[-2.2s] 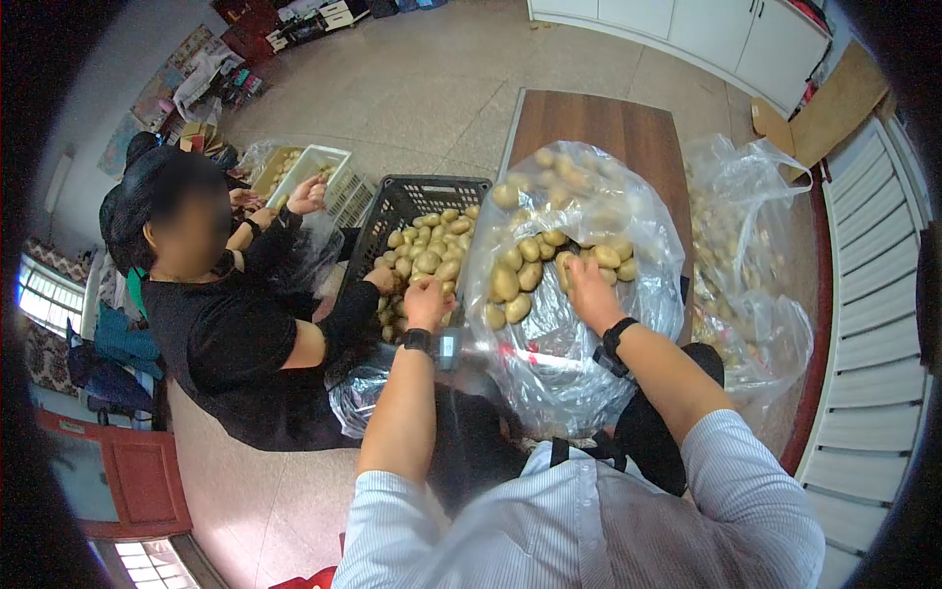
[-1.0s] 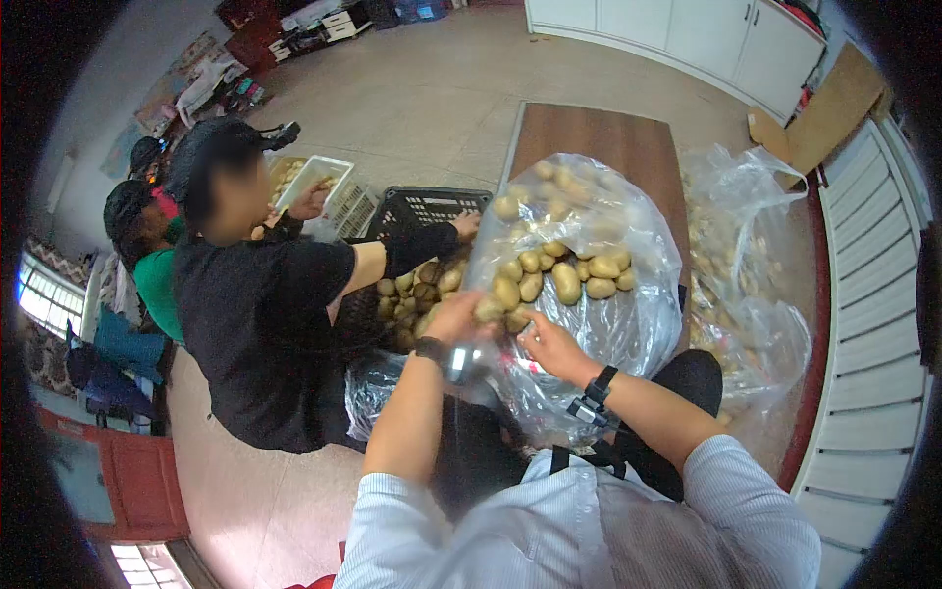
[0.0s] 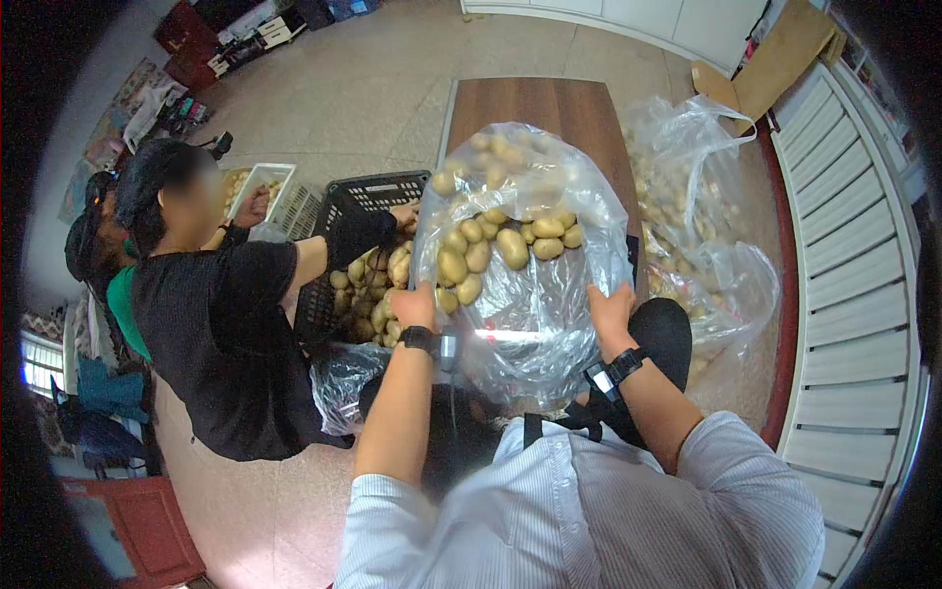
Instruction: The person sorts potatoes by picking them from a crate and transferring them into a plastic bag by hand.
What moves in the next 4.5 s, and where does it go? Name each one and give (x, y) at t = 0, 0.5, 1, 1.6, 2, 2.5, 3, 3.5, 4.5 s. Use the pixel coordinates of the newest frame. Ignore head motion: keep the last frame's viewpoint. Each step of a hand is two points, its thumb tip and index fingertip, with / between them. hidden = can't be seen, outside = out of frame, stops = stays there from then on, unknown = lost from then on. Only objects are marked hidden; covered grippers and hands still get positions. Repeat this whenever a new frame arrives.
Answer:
left hand: (428, 283)/(409, 292) (487, 325)/(485, 324) (488, 315)/(484, 330) (495, 337)/(486, 343) (499, 338)/(491, 344) (458, 316)/(445, 320) (447, 267)/(446, 263) (434, 264)/(426, 255) (420, 240)/(424, 241)
right hand: (595, 287)/(626, 278) (548, 305)/(545, 307) (537, 307)/(547, 321) (545, 357)/(547, 353) (548, 372)/(555, 372) (579, 336)/(587, 309) (510, 230)/(508, 194) (553, 178)/(561, 154) (566, 336)/(563, 309)

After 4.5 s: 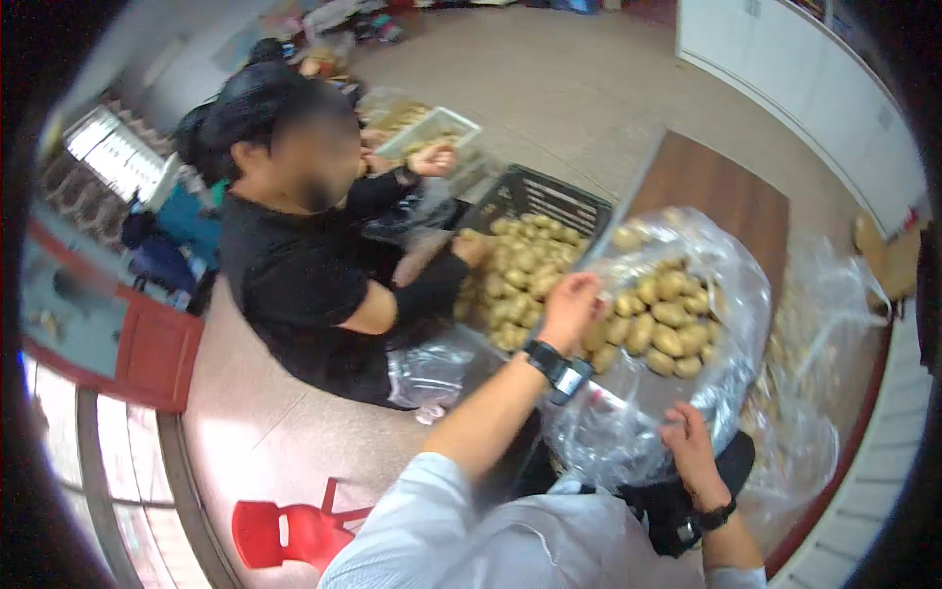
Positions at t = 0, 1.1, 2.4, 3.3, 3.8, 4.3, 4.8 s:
yellow potato: hidden (621, 334) (606, 315) (533, 301) (538, 297) hidden hidden
yellow potato: hidden (658, 365) (649, 380) (643, 382) (644, 383) (649, 365) (623, 353)
left hand: (597, 281)/(597, 281) (617, 317)/(615, 316) (609, 302)/(610, 304) (531, 284)/(535, 293) (532, 301)/(520, 301) (568, 299)/(569, 287) (620, 321)/(618, 336)
right hand: (667, 434)/(677, 407) (664, 359)/(671, 335) (650, 384)/(663, 357) (640, 399)/(651, 372) (640, 400)/(651, 373) (643, 367)/(656, 362) (630, 346)/(621, 363)

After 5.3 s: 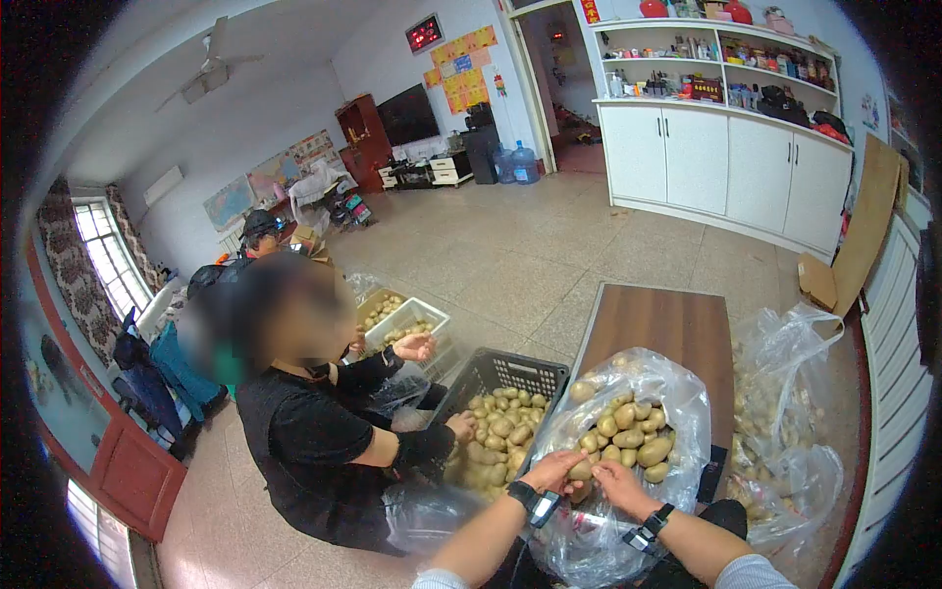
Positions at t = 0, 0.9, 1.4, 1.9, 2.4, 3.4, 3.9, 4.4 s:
yellow potato: (580, 470) (522, 444) (510, 447) (501, 447) (492, 448) hidden hidden hidden
yellow potato: hidden hidden hidden (647, 472) (640, 480) (620, 478) (568, 473) (562, 467)
left hand: (586, 475)/(585, 460) (533, 442)/(524, 435) (502, 432)/(507, 435) (503, 435)/(505, 435) (504, 454)/(488, 445) (523, 441)/(525, 440) (566, 458)/(568, 458) (567, 454)/(567, 462)
right hand: (595, 472)/(594, 473) (645, 480)/(658, 461) (641, 486)/(652, 471) (641, 490)/(646, 473) (636, 487)/(641, 473) (615, 486)/(617, 473) (575, 460)/(567, 477) (590, 466)/(591, 465)

